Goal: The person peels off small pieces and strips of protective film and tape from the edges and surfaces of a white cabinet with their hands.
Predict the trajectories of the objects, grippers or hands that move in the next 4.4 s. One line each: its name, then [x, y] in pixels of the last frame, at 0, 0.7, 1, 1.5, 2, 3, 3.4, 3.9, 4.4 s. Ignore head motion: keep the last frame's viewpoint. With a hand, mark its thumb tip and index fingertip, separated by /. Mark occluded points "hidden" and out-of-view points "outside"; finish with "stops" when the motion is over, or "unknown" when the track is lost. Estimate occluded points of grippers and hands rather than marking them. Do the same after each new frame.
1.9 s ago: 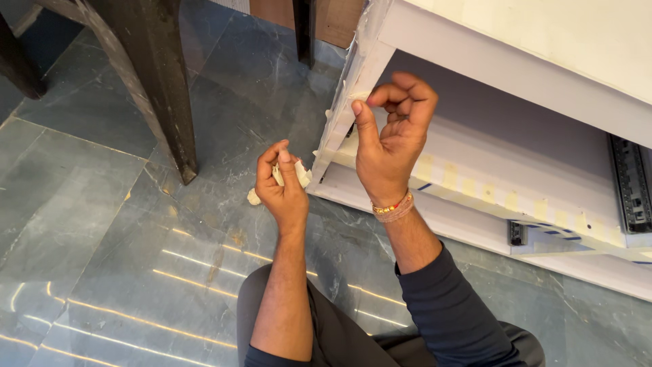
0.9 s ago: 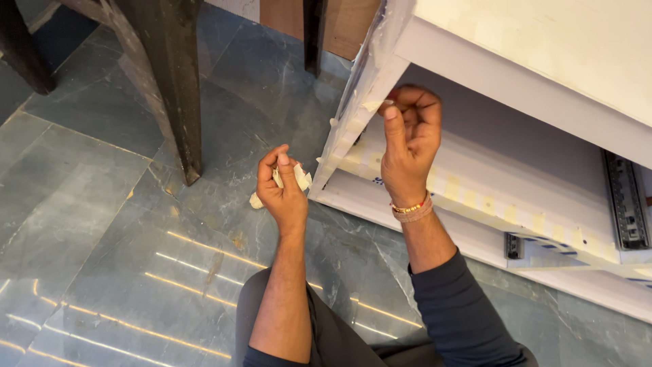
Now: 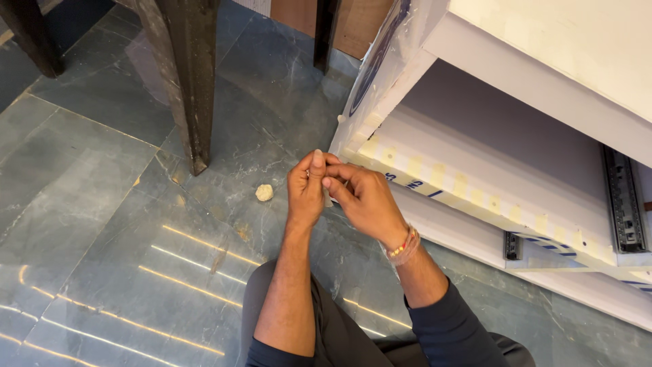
crumpled wad of masking tape: [328, 194] [311, 183] [307, 183] [304, 180] [280, 171] [316, 181] [310, 180] [301, 175] [297, 174]
masking tape strip: [373, 120] [373, 120] [373, 120] [365, 119] [329, 119] hidden hidden hidden hidden
left hand: [315, 153]/[334, 153] [287, 147]/[304, 146] [284, 148]/[301, 147] [279, 148]/[297, 149] [239, 162]/[264, 144] [315, 154]/[324, 151] [295, 150]/[313, 163] [289, 149]/[301, 148] [283, 146]/[295, 145]
right hand: [332, 177]/[329, 167] [392, 120]/[411, 102] [384, 127]/[405, 108] [378, 116]/[379, 116] [327, 164]/[328, 159] [373, 137]/[375, 137] [371, 131]/[375, 131] [369, 138]/[374, 136] [362, 139]/[368, 138]

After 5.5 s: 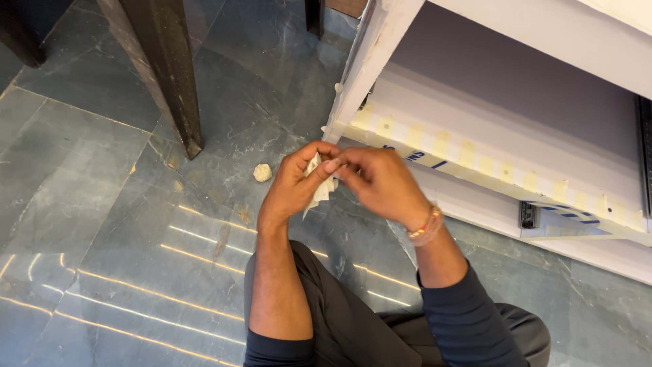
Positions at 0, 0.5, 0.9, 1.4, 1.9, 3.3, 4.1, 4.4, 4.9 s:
crumpled wad of masking tape: [321, 186] [301, 169] [297, 167] [290, 167] [278, 166] [320, 154] [347, 189] [306, 160] [252, 131]
long masking tape strip: hidden hidden [343, 131] [342, 133] [336, 138] [330, 135] [331, 145] stops
left hand: [328, 157]/[331, 145] [304, 135]/[302, 147] [293, 134]/[296, 142] [271, 131]/[285, 152] [248, 134]/[273, 156] [340, 142]/[328, 147] [359, 177]/[351, 181] [322, 139]/[314, 142] [243, 98]/[248, 110]
right hand: [337, 169]/[331, 165] [381, 118]/[373, 105] [361, 116]/[366, 111] [361, 134]/[361, 134] [341, 162]/[341, 161] [460, 134]/[457, 122] [454, 105]/[456, 95] stops

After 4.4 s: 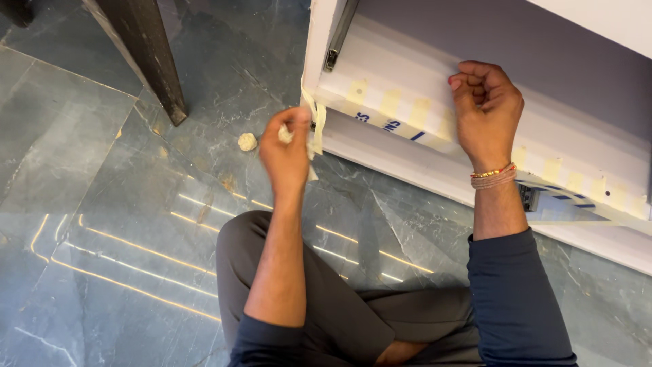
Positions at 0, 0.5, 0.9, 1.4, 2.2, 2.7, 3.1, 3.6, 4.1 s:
crumpled wad of masking tape: [289, 138] [235, 103] [288, 166] [337, 153] [380, 197] [334, 176] [315, 157] [314, 149] [320, 155]
clear protective film with blue print: [453, 149] [453, 149] [453, 149] [453, 149] [453, 149] [453, 149] [426, 141] [439, 142] [387, 119]
masking tape strip: [358, 91] [358, 91] [358, 91] [358, 91] [358, 91] [356, 89] [357, 115] [352, 117] [357, 126]
left hand: [306, 114]/[299, 117] [222, 65]/[229, 80] [293, 136]/[295, 132] [329, 115]/[336, 129] [380, 178]/[392, 175] [326, 134]/[341, 142] [304, 123]/[307, 124] [325, 123]/[320, 116] [296, 112]/[324, 121]
right hand: [458, 81]/[461, 70] [461, 81]/[462, 68] [460, 80]/[461, 69] [424, 77]/[422, 56] [373, 89]/[372, 71] [365, 89]/[371, 78] [363, 143]/[358, 133] [366, 162]/[354, 145] [416, 87]/[413, 60]

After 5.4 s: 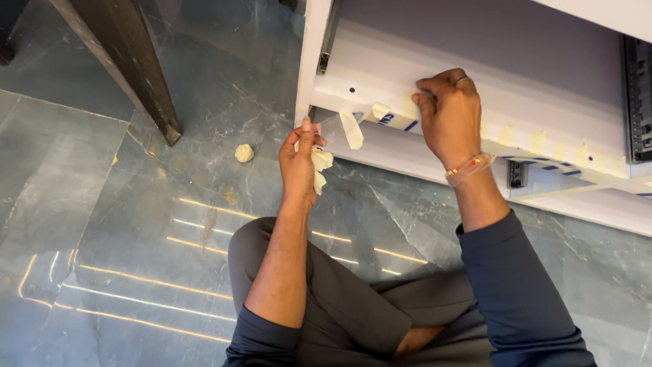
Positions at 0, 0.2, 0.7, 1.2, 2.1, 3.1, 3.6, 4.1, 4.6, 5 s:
clear protective film with blue print: [407, 124] [405, 124] [408, 125] [401, 127] [424, 128] [423, 128] [427, 129] [428, 125] [419, 124] [418, 125]
masking tape strip: [406, 104] [406, 104] [408, 105] [401, 113] [389, 138] stops
masking tape strip: [435, 113] [435, 113] [435, 113] [435, 113] [435, 113] [431, 115] [434, 140] [431, 141] [424, 137] [424, 137]
right hand: [422, 99]/[422, 89] [424, 94]/[420, 87] [420, 100]/[422, 84] [409, 102]/[416, 95] [462, 107]/[464, 82] [435, 108]/[442, 102] [404, 185]/[405, 181] [440, 142]/[429, 132] [475, 139]/[485, 115] [471, 119]/[471, 96]

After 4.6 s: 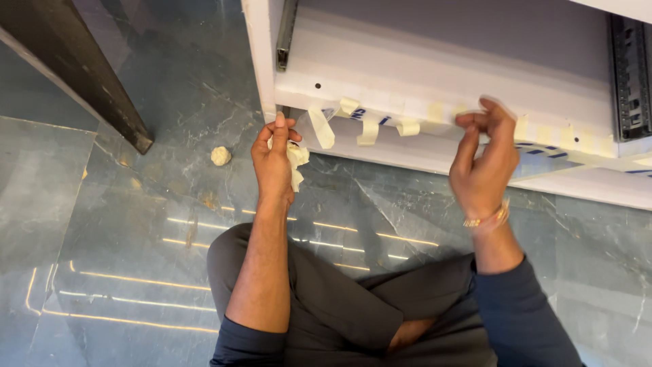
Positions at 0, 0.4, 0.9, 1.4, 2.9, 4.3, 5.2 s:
masking tape strip: [435, 111] [435, 111] [439, 112] [436, 125] [442, 135] stops
masking tape strip: [459, 112] hidden hidden hidden [466, 125] [470, 137] [470, 137]
masking tape strip: hidden hidden hidden hidden hidden [492, 122] [500, 138]
right hand: [464, 127]/[473, 101] [459, 105]/[458, 80] [448, 108]/[450, 107] [441, 125]/[443, 125] [471, 123]/[474, 122] [492, 123]/[495, 122] [487, 158]/[494, 148]

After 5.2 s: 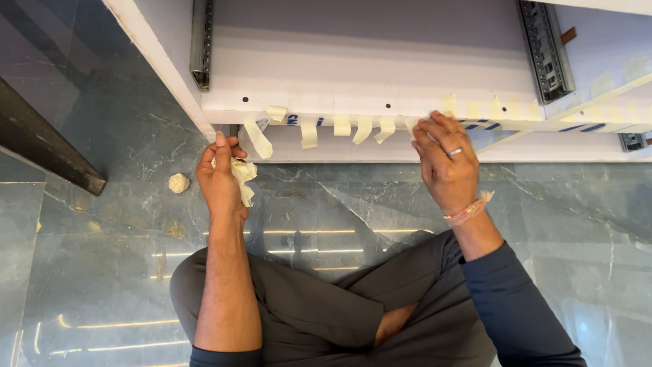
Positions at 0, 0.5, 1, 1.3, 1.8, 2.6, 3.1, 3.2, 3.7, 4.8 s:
clear protective film with blue print: [329, 122] [326, 123] [327, 120] [327, 125] [319, 125] [317, 124] [317, 125] [314, 123] stops
masking tape strip: [449, 106] [452, 109] [454, 111] [446, 127] stops
right hand: [419, 144]/[421, 134] [467, 95]/[464, 74] [460, 114]/[461, 114] [445, 166]/[446, 165] [502, 95]/[503, 75] [493, 138]/[516, 115] [484, 149]/[492, 136] [502, 133]/[512, 114] [485, 101]/[486, 78] [467, 131]/[482, 118]

